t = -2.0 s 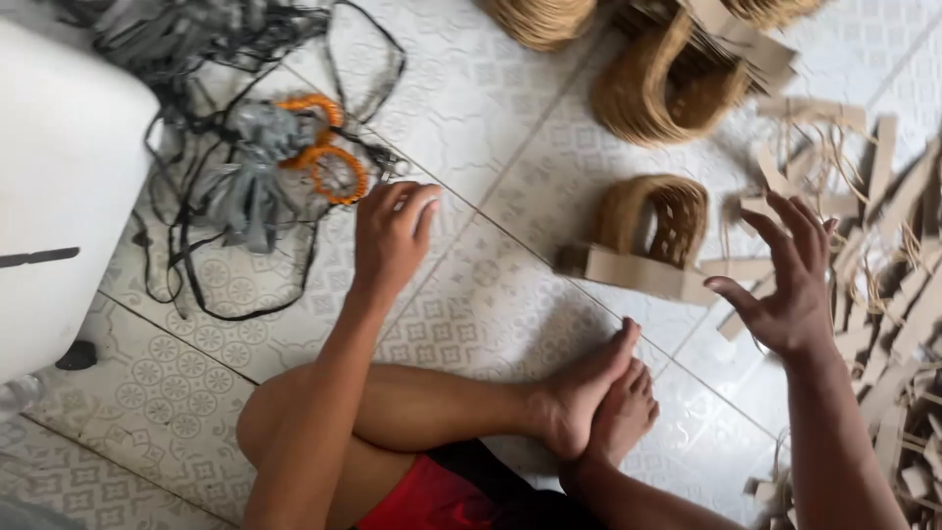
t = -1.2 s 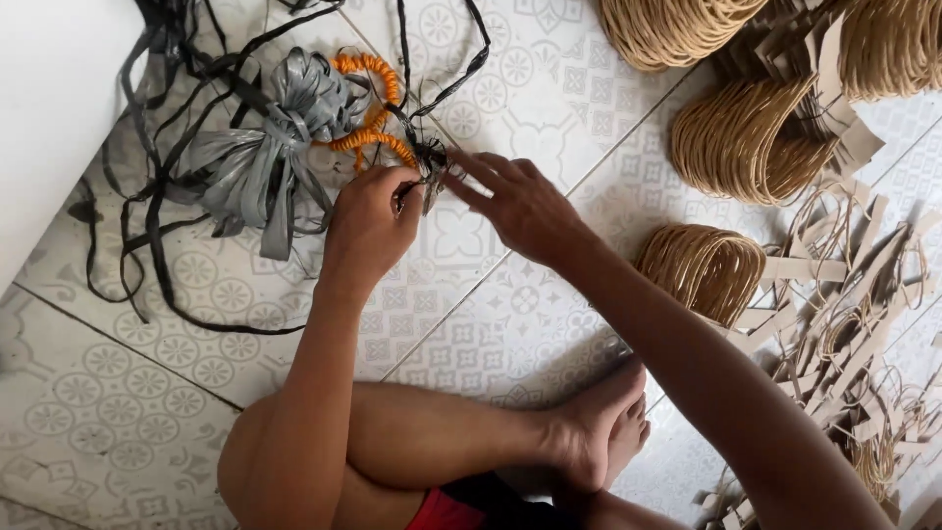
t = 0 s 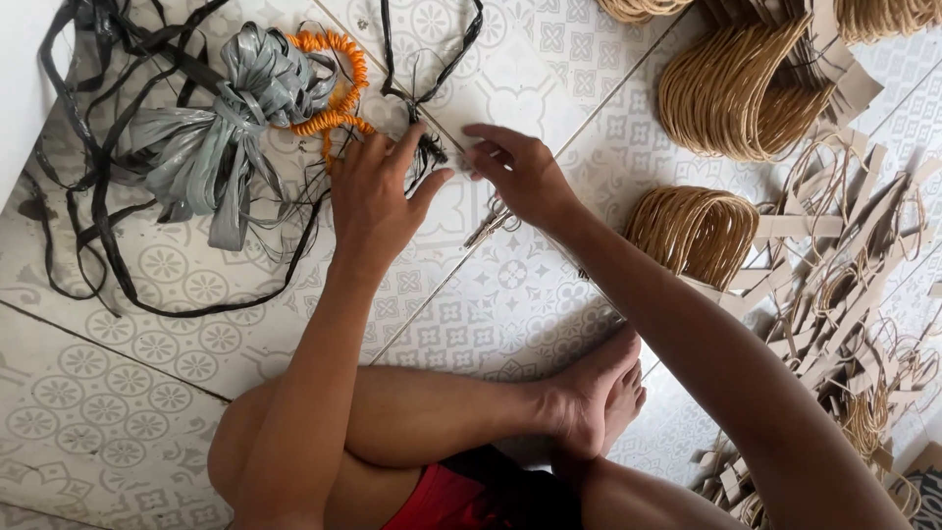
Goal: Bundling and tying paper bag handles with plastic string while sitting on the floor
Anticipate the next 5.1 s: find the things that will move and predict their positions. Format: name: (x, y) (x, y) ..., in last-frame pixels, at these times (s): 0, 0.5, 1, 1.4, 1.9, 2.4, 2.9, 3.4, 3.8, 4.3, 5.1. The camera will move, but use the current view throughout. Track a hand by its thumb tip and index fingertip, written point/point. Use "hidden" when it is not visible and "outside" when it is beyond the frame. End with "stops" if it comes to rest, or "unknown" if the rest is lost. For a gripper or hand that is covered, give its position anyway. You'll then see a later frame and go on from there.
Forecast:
loop of black plastic string: (418, 91) (423, 131) (477, 164) (477, 161) (461, 140) (464, 152) (462, 154) (449, 145) (464, 147) (490, 151) (430, 142)
left hand: (454, 171)/(419, 129) (466, 191)/(435, 202) (463, 188)/(458, 185) (469, 205)/(458, 199) (433, 169)/(430, 163) (461, 206)/(445, 156) (460, 200)/(421, 147) (442, 184)/(404, 143) (443, 186)/(407, 140) (442, 188)/(401, 138) (325, 135)/(342, 141)
right hand: (473, 158)/(466, 133) (436, 156)/(438, 127) (469, 191)/(475, 180) (475, 194)/(479, 189) (482, 187)/(480, 183) (486, 180)/(478, 151) (473, 198)/(471, 185) (490, 185)/(487, 180) (505, 185)/(488, 165) (584, 132)/(583, 96) (538, 155)/(519, 169)

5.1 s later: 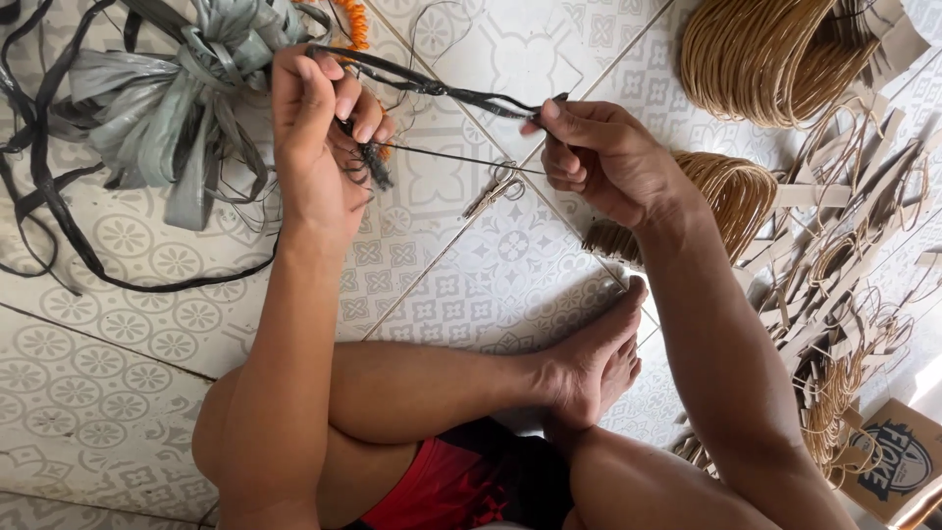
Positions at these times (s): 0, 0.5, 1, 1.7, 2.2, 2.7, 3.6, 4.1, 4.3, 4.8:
small metal scissors: (495, 188) (495, 188) (495, 188) (495, 188) (495, 188) (495, 188) (489, 197) (498, 193) (515, 187) (503, 210)
loop of black plastic string: (430, 88) (452, 84) (470, 70) (466, 84) (467, 79) (419, 95) (393, 115) (389, 115) (390, 116) (402, 119)
short thin black string strand: (464, 159) (470, 148) (507, 141) (497, 150) (507, 141) (479, 118) (461, 91) (458, 88) (456, 85) (465, 91)
left hand: (308, 69)/(328, 79) (325, 84)/(338, 95) (397, 112)/(410, 114) (383, 109)/(404, 120) (412, 126)/(414, 139) (385, 107)/(387, 121) (426, 181)/(390, 119) (425, 181)/(388, 117) (426, 181)/(390, 117) (436, 184)/(402, 123)
right hand: (552, 110)/(528, 127) (669, 62)/(647, 109) (633, 67)/(617, 38) (620, 72)/(610, 74) (635, 48)/(622, 41) (512, 200)/(508, 187) (507, 214)/(491, 188) (511, 207)/(497, 179) (510, 203)/(504, 168) (492, 241)/(479, 196)

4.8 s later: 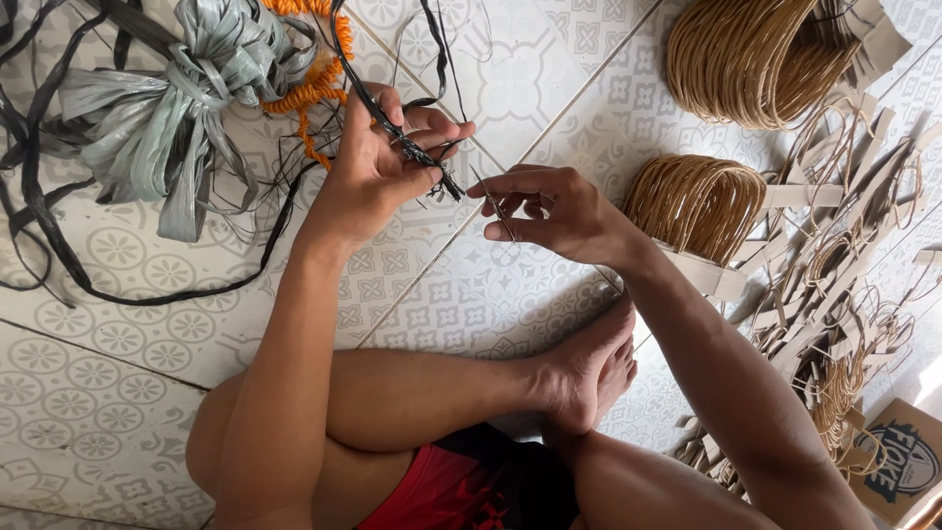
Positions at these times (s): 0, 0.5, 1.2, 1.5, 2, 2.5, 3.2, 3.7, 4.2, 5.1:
small metal scissors: (497, 211) (483, 206) (480, 202) (480, 203) (484, 211) (483, 218) (496, 200) hidden hidden (546, 168)
loop of black plastic string: (395, 118) (397, 119) (411, 114) (402, 120) (456, 121) (479, 132) (467, 131) (442, 105) (442, 101) (519, 104)
left hand: (431, 183)/(395, 122) (436, 188)/(409, 126) (452, 194)/(442, 133) (455, 193)/(441, 162) (458, 212)/(465, 182) (461, 218)/(468, 186) (457, 216)/(469, 146) (410, 155)/(432, 126) (414, 139)/(429, 131) (326, 72)/(327, 124)
right hand: (489, 240)/(475, 194) (476, 236)/(461, 200) (481, 234)/(465, 198) (479, 232)/(462, 198) (479, 240)/(459, 203) (480, 247)/(461, 213) (495, 229)/(479, 187) (533, 179)/(514, 170) (499, 129)/(483, 148) (587, 189)/(575, 212)

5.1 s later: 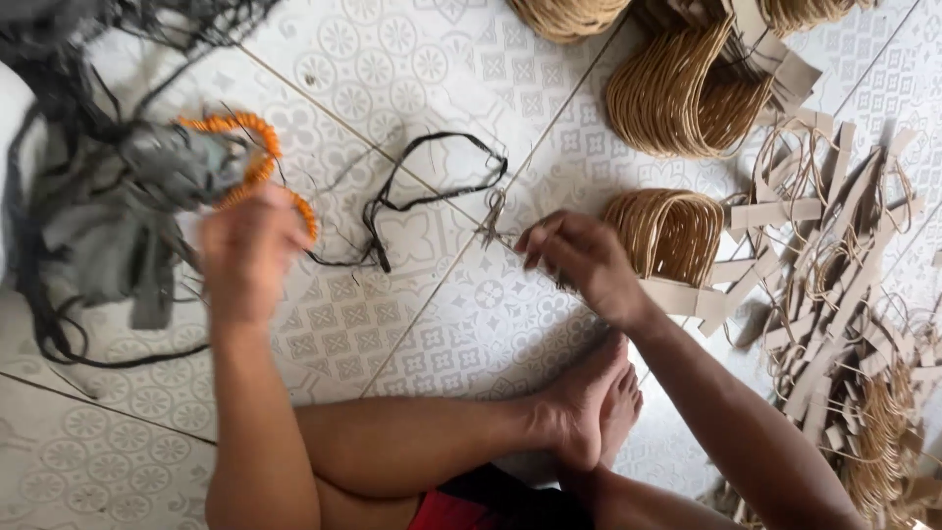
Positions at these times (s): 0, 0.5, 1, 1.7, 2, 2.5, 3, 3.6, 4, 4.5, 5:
small metal scissors: (493, 218) (493, 218) (493, 218) (493, 218) (493, 218) (498, 254) (495, 257) (489, 270) (485, 275) (475, 277) (464, 260)
loop of black plastic string: (424, 184) (424, 184) (450, 223) (466, 228) (448, 213) (419, 202) (423, 213) (420, 215) (421, 202) (414, 197) (394, 163)
short thin black string strand: hidden (460, 282) (443, 307) (452, 308) (416, 285) (411, 285) (415, 289) (420, 287) (416, 285) (420, 290) (411, 290)
left hand: (287, 200)/(297, 237) (464, 257)/(469, 239) (475, 289)/(473, 272) (459, 272)/(471, 263) (439, 238)/(451, 222) (416, 214)/(423, 178) (417, 198)/(410, 183) (429, 209)/(427, 202) (432, 218)/(436, 216) (445, 226)/(447, 199) (441, 213)/(455, 190)
right hand: (534, 236)/(530, 257) (452, 325)/(456, 324) (458, 339)/(462, 328) (465, 352)/(471, 343) (489, 288)/(489, 269) (502, 266)/(500, 242) (505, 271)/(496, 243) (511, 273)/(502, 268) (497, 276)/(488, 270) (472, 302)/(465, 271) (454, 287)/(448, 250)

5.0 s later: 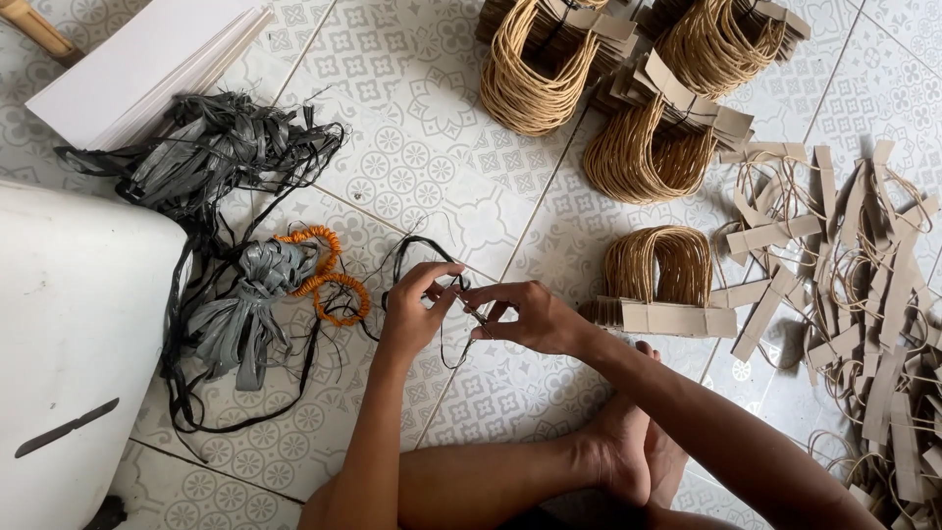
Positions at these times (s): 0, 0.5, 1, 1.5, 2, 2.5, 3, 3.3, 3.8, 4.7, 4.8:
small metal scissors: (478, 315) (482, 305) (484, 300) (485, 303) (487, 305) (500, 310) (508, 325) (533, 367) (537, 365) stops
loop of black plastic string: (419, 258) (412, 269) (413, 267) (420, 268) (419, 268) (417, 340) stops
short thin black string strand: (446, 347) (449, 349) (446, 346) (451, 351) (458, 354) (451, 356) (494, 322) (613, 351) (791, 364) (770, 336) (758, 347)
left hand: (458, 285)/(463, 266) (464, 297)/(464, 271) (471, 302)/(467, 268) (478, 318)/(478, 275) (482, 325)/(483, 276) (471, 322)/(460, 252) (477, 310)/(456, 258) (564, 332)/(550, 291) (717, 327)/(700, 295) (637, 286)/(615, 272) (625, 306)/(608, 289)
right hand: (475, 337)/(468, 311) (478, 327)/(473, 302) (481, 320)/(474, 294) (484, 328)/(480, 307) (481, 324)/(479, 309) (498, 339)/(489, 314) (516, 346)/(513, 351) (576, 371)/(558, 368) (680, 402)/(665, 383) (732, 354)/(719, 361) (732, 363)/(723, 367)

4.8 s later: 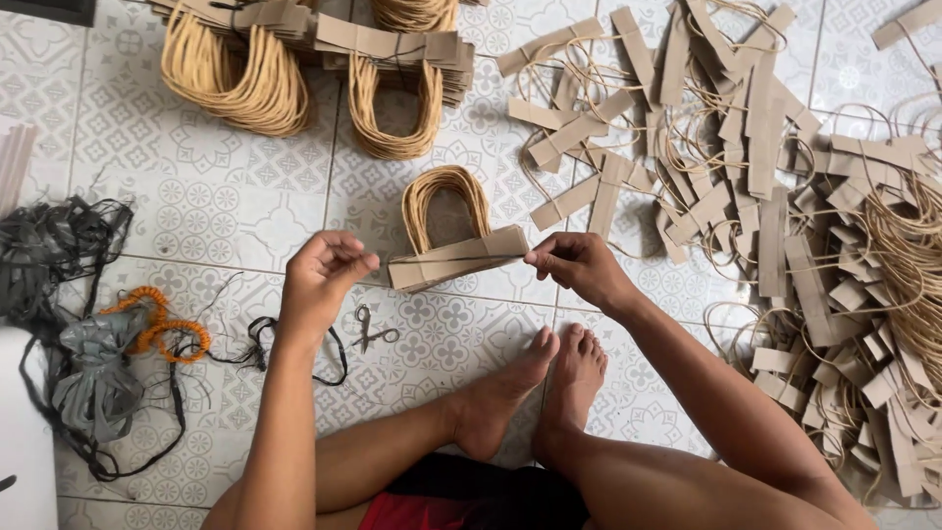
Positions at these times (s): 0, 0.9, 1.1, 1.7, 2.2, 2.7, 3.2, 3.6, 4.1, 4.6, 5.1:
short thin black string strand: (453, 259) (492, 278) (487, 278) (477, 238) stops
untied stack of paper bag handles: (450, 230) (450, 230) (450, 230) (450, 230) (456, 233) (457, 233) (456, 235) (461, 230) (492, 269) (493, 289) (503, 287)
left hand: (379, 258)/(359, 249) (415, 308)/(409, 304) (416, 312)/(411, 304) (389, 246)/(365, 253) (438, 260)/(397, 259) (443, 271)/(420, 264) (439, 273)/(420, 263) (445, 267)/(425, 251) (458, 245)/(449, 214) (467, 265)/(462, 236) (484, 263)/(479, 231)
right hand: (530, 260)/(532, 265) (534, 276)/(534, 270) (531, 279)/(531, 271) (539, 218)/(542, 202) (498, 253)/(510, 228) (496, 262)/(506, 240) (494, 265)/(507, 243) (499, 267)/(504, 244) (479, 326)/(496, 307) (464, 342)/(480, 326) (480, 345)/(506, 322)

